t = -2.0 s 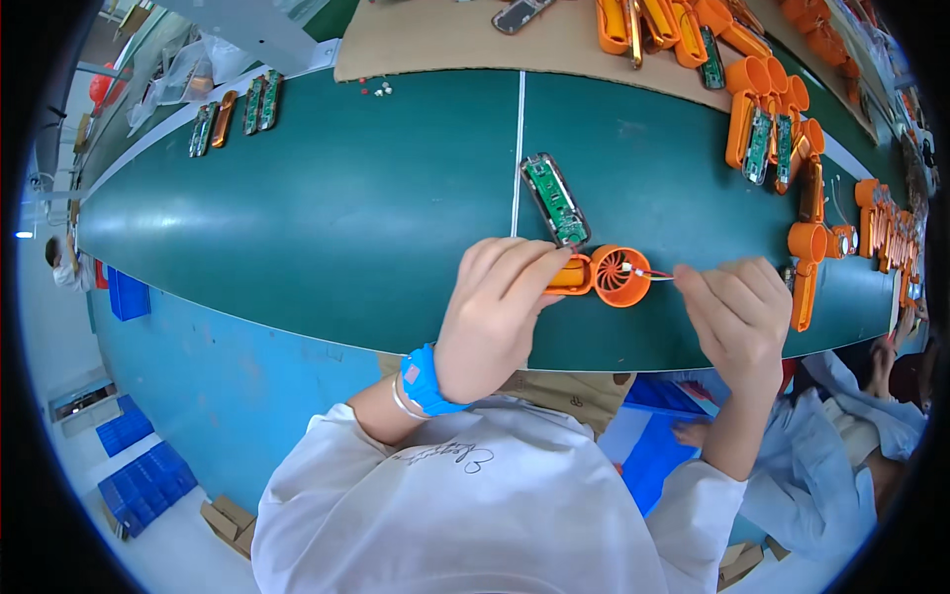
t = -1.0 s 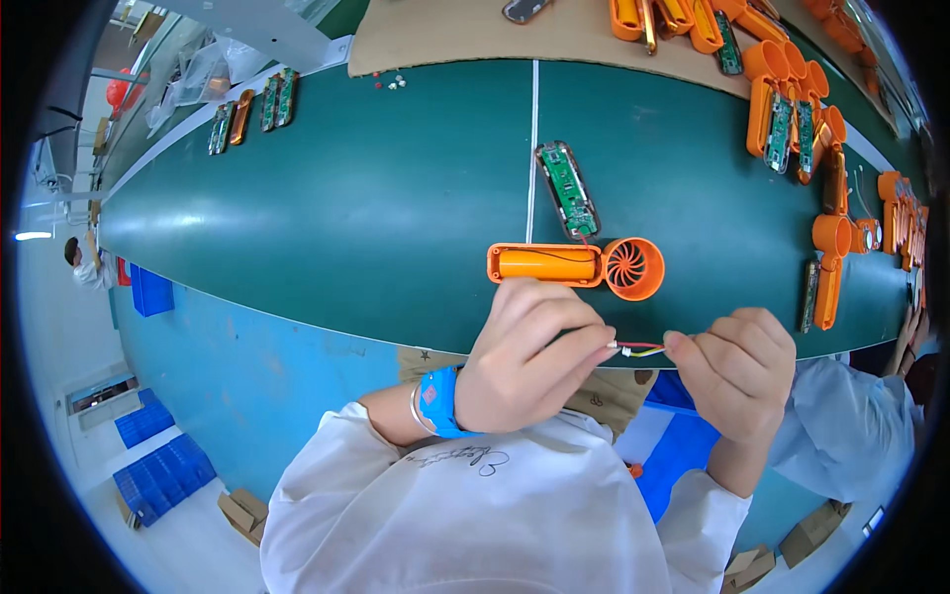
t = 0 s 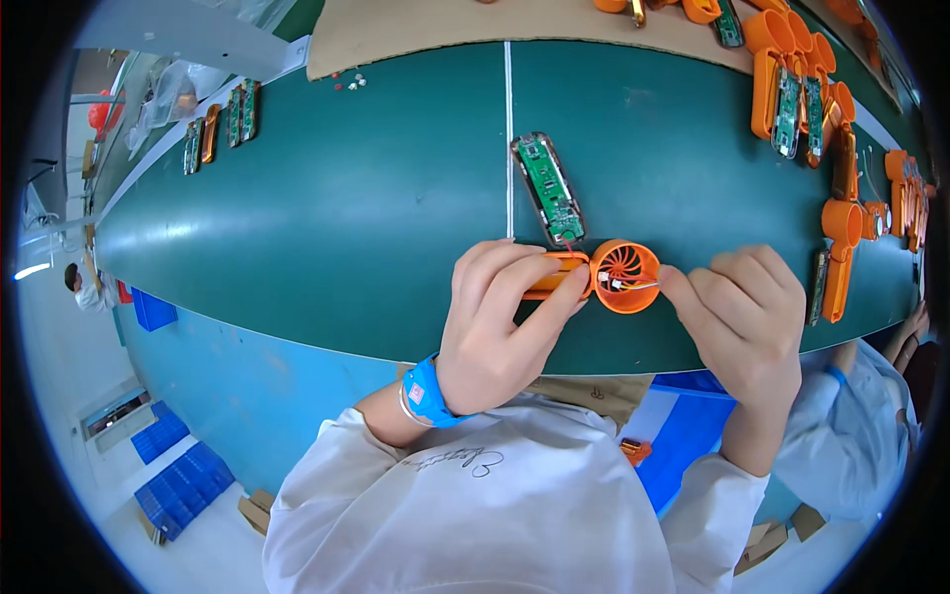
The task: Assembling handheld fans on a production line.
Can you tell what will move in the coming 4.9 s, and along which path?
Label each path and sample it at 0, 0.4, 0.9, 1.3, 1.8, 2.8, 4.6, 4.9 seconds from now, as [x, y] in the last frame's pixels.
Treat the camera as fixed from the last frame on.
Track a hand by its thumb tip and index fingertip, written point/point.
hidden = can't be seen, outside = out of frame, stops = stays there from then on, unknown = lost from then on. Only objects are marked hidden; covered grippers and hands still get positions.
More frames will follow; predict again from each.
orange fan motor with wires: [710, 294] [709, 292] [722, 304] [716, 286] [722, 260] [708, 257] [676, 282] [676, 282]
right hand: [690, 314]/[680, 271] [685, 316]/[675, 278] [665, 294]/[673, 290] [680, 308]/[667, 286] [675, 293]/[670, 267] [674, 291]/[657, 265] [651, 290]/[645, 268] [631, 284]/[631, 279]

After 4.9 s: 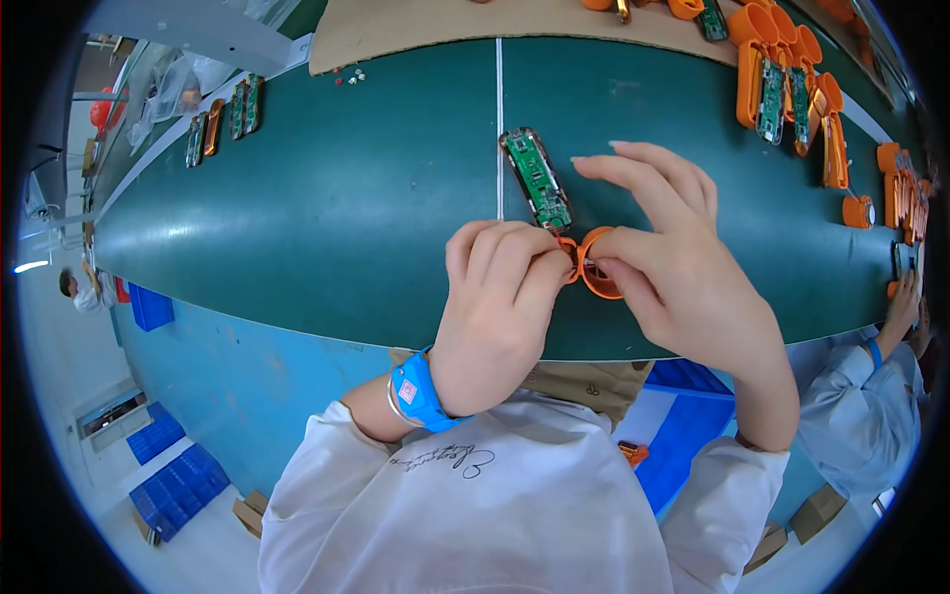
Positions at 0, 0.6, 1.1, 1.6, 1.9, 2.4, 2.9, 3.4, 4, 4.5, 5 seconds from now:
orange fan housing with battery: [555, 258] [552, 257] [558, 257] [550, 257] [546, 261] [543, 259] [520, 262] [520, 262] [520, 262] [543, 258] [532, 253]
orange fan motor with wires: [659, 254] [659, 254] [659, 254] [659, 254] [655, 256] [652, 265] [656, 270] [643, 273] [629, 284] [655, 286] [679, 292]
left hand: [547, 281]/[562, 261] [550, 273]/[556, 257] [554, 275]/[564, 255] [546, 282]/[568, 253] [551, 283]/[563, 249] [553, 280]/[567, 247] [626, 294]/[647, 255] [614, 298]/[629, 263] [526, 274]/[541, 240] [506, 296]/[529, 260] [509, 264]/[523, 249]
right hand: [619, 266]/[618, 260] [622, 266]/[616, 260] [622, 267]/[610, 258] [649, 303]/[683, 256] [651, 276]/[670, 238] [675, 267]/[684, 228] [676, 280]/[693, 236] [663, 282]/[681, 240] [657, 289]/[669, 248] [649, 307]/[651, 258] [638, 318]/[648, 260]

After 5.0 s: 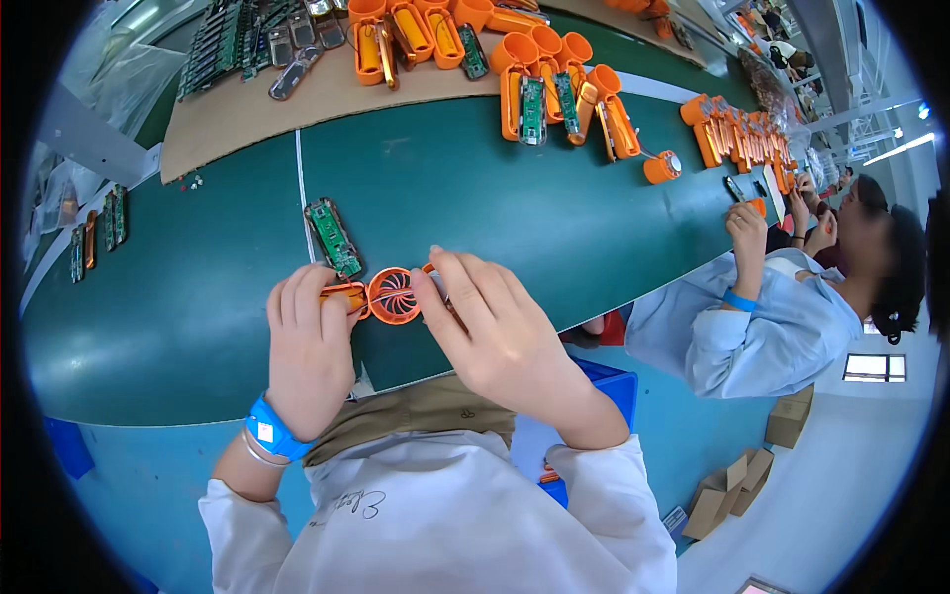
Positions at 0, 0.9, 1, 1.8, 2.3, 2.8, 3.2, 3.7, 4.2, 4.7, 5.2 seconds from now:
orange fan motor with wires: [436, 282] [350, 292] [337, 300] [347, 304] [339, 309] [350, 307] [362, 302] [350, 306] [346, 302] [355, 300] [358, 304]
left hand: [338, 316]/[342, 299] [354, 330]/[356, 298] [365, 327]/[360, 294] [383, 333]/[372, 318] [361, 322]/[351, 310] [356, 321]/[343, 303] [349, 335]/[345, 312] [337, 331]/[334, 320] [337, 333]/[335, 318] [373, 342]/[331, 288] [373, 336]/[325, 275]
right hand: [450, 325]/[435, 274] [400, 320]/[378, 268] [405, 318]/[385, 266] [433, 292]/[410, 248] [413, 299]/[407, 263] [426, 298]/[421, 264] [443, 297]/[423, 268] [434, 305]/[416, 280] [411, 326]/[419, 259] [416, 316]/[423, 271] [432, 317]/[422, 271]

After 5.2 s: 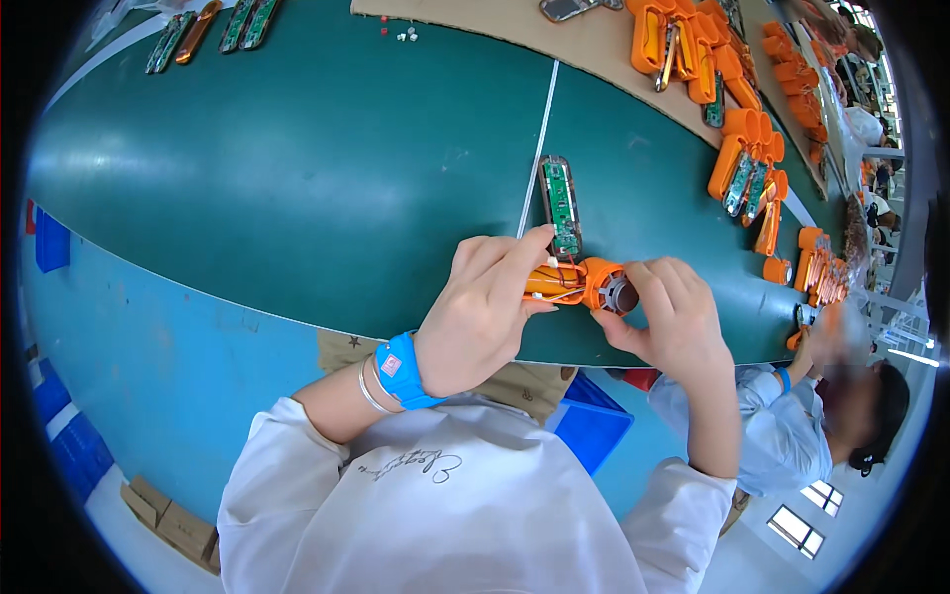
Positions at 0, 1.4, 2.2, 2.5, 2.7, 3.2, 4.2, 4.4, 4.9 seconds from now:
orange fan housing with battery: [554, 282] [559, 281] [563, 282] [562, 280] [561, 280] [580, 290] [602, 292] stops
orange fan motor with wires: [613, 288] [610, 290] [620, 288] [616, 284] [616, 284] [619, 244] [608, 244] stops
left hand: [538, 303]/[550, 228] [550, 303]/[552, 268] [563, 306]/[565, 263] [564, 306]/[564, 260] [566, 308]/[565, 257] [549, 347]/[554, 278] [579, 273]/[626, 221] [580, 280]/[624, 226] [581, 284]/[624, 215]
right hand: [602, 311]/[629, 272] [574, 301]/[621, 269] [598, 303]/[635, 270] [600, 305]/[630, 265] [594, 317]/[626, 258] [613, 278]/[643, 210] [597, 323]/[602, 282] [590, 329]/[601, 276] [593, 327]/[606, 275]

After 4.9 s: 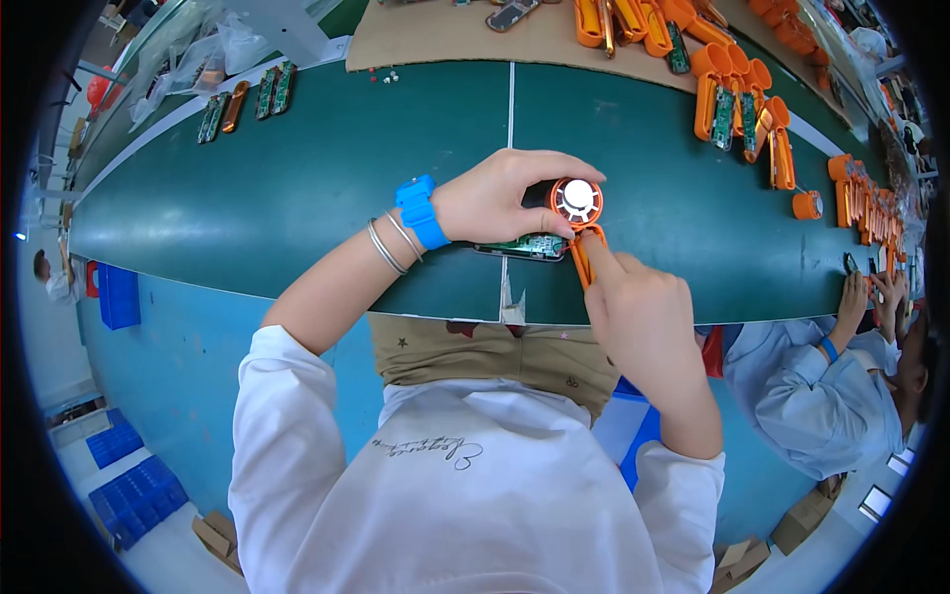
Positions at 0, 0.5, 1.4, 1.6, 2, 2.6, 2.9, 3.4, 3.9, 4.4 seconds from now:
copper cover with green circuit board: [522, 247] [525, 247] [531, 277] [535, 288] [540, 286] [540, 284] [542, 283] [552, 280] [554, 279] [544, 278]
left hand: [570, 244]/[598, 174] [518, 267]/[540, 224] [530, 260]/[554, 245] [546, 280]/[554, 229] [547, 287]/[554, 225] [548, 286]/[556, 224] [553, 293]/[560, 227] [562, 296]/[565, 227] [567, 297]/[569, 224] [559, 291]/[558, 221]
right hand: [599, 288]/[596, 233] [633, 288]/[623, 254] [583, 251]/[577, 241] [576, 260]/[575, 252] [578, 264]/[574, 259] [577, 262]/[572, 258] [580, 264]/[575, 260] [583, 261]/[578, 258] [588, 261]/[585, 256] [600, 250]/[601, 233]

